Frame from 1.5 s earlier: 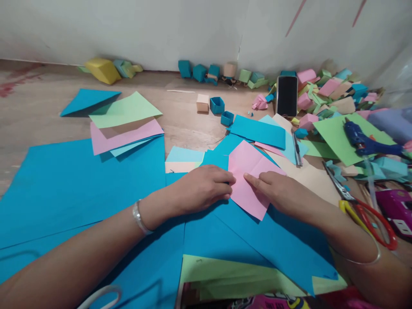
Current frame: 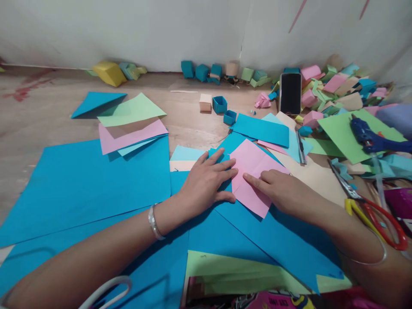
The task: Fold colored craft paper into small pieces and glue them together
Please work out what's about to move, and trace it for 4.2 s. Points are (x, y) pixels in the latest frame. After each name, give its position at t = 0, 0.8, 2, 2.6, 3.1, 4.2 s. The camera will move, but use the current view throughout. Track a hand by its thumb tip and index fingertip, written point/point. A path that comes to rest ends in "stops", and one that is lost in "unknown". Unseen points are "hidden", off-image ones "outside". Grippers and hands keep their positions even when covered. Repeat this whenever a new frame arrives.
left hand: (238, 201)/(238, 176) (232, 174)/(233, 162) (239, 191)/(241, 181) (231, 183)/(238, 169) (233, 178)/(234, 181) (221, 172)/(228, 183)
right hand: (269, 188)/(245, 176) (269, 187)/(244, 176) (267, 186)/(245, 173) (257, 181)/(248, 180) (254, 190)/(247, 187) (256, 191)/(240, 186)

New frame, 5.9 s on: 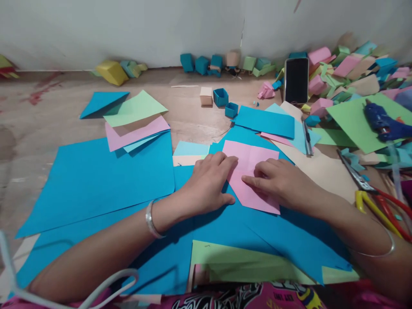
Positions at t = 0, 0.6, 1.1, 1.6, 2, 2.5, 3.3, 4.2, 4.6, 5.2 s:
pink origami paper sheet: (250, 174) (250, 174) (249, 170) (247, 166) (247, 166) (246, 167) (246, 166) (248, 165) stops
left hand: (235, 199)/(238, 165) (245, 199)/(239, 203) (247, 209)/(236, 205) (247, 206)/(240, 205) (239, 206)/(239, 206) (237, 211)/(241, 209) (247, 209)/(247, 199) (250, 231)/(248, 202) (248, 232)/(247, 203) (252, 232)/(251, 196)
right hand: (257, 184)/(242, 179) (283, 205)/(274, 201) (275, 202)/(267, 199) (266, 189)/(264, 191) (257, 180)/(267, 184) (256, 177)/(268, 183) (254, 179)/(266, 182) (267, 187)/(261, 184) (284, 196)/(273, 190) (292, 190)/(281, 185)

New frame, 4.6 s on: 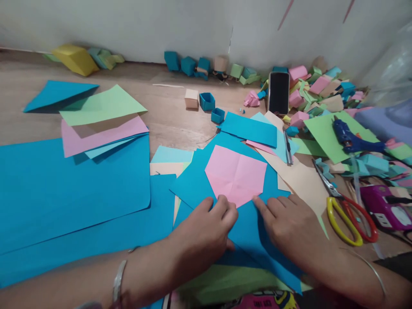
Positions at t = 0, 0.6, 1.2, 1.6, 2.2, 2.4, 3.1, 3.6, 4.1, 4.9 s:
pink origami paper sheet: (236, 175) (235, 174) (236, 176) (240, 178) (236, 186) (239, 186) (238, 185) (238, 184) (238, 183) (241, 184)
left hand: (232, 246)/(232, 215) (236, 246)/(236, 207) (233, 239)/(223, 227) (230, 219)/(231, 202) (221, 194)/(218, 190) (224, 208)/(222, 197) (216, 209)/(233, 199) (221, 219)/(235, 203) (223, 219)/(239, 202) (231, 216)/(241, 209)
right hand: (268, 206)/(258, 199) (275, 200)/(265, 194) (262, 209)/(248, 196) (250, 215)/(239, 205) (259, 206)/(249, 208) (250, 204)/(246, 205) (244, 199)/(242, 199) (244, 197)/(241, 198) (244, 197)/(242, 198) (254, 222)/(245, 216)

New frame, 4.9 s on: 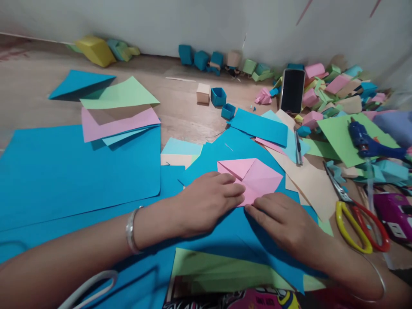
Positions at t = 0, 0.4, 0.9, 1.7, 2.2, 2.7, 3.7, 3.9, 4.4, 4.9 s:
left hand: (236, 210)/(247, 205) (237, 203)/(246, 204) (234, 196)/(247, 202) (229, 195)/(248, 196) (236, 206)/(248, 190) (236, 207)/(249, 184) (225, 218)/(235, 215) (221, 220)/(231, 216) stops
right hand: (260, 217)/(250, 211) (251, 215)/(242, 210) (252, 215)/(239, 206) (248, 216)/(235, 210) (253, 214)/(236, 210) (269, 213)/(255, 208) (265, 218)/(249, 213) (274, 216)/(254, 212) (284, 209)/(269, 213) (282, 191)/(265, 188)

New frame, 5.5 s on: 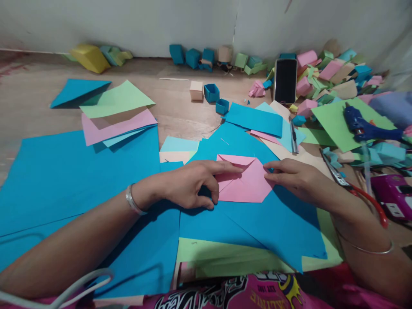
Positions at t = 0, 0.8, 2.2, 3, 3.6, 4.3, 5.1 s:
pink origami paper sheet: (242, 179) (239, 171) (243, 175) stops
left hand: (217, 208)/(219, 209) (233, 186)/(223, 185) (239, 203)/(232, 199) (234, 203)/(240, 196) (233, 206)/(242, 193) (236, 209)/(241, 199) (239, 207)/(241, 200)
right hand: (279, 180)/(265, 180) (275, 187)/(260, 183) (248, 180)/(255, 183) (250, 179)/(257, 183) (249, 179)/(255, 181) (254, 203)/(246, 199) (263, 206)/(254, 195)

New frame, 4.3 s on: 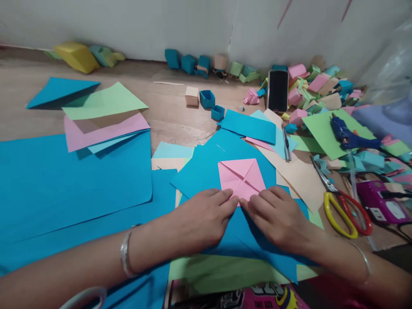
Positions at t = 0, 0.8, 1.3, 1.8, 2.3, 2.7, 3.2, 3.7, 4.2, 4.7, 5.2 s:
pink origami paper sheet: (241, 181) (242, 182) (242, 181) (243, 180) (242, 181) (236, 181) (234, 180) (233, 180) (233, 180) (232, 184) (241, 183)
left hand: (232, 218)/(237, 207) (236, 217)/(237, 208) (234, 226)/(242, 210) (233, 218)/(237, 205) (234, 208)/(234, 203) (229, 198)/(231, 197) (226, 184)/(226, 186) (224, 182)/(216, 184) (221, 181)/(214, 182) (221, 184)/(226, 167) (225, 177)/(224, 177)
right hand: (250, 212)/(242, 207) (259, 215)/(250, 203) (259, 214)/(250, 203) (260, 215)/(250, 202) (269, 207)/(260, 200) (259, 203)/(252, 200) (252, 185)/(252, 191) (247, 182)/(250, 184) (246, 182)/(248, 177) (245, 183)/(242, 164) (252, 182)/(251, 176)

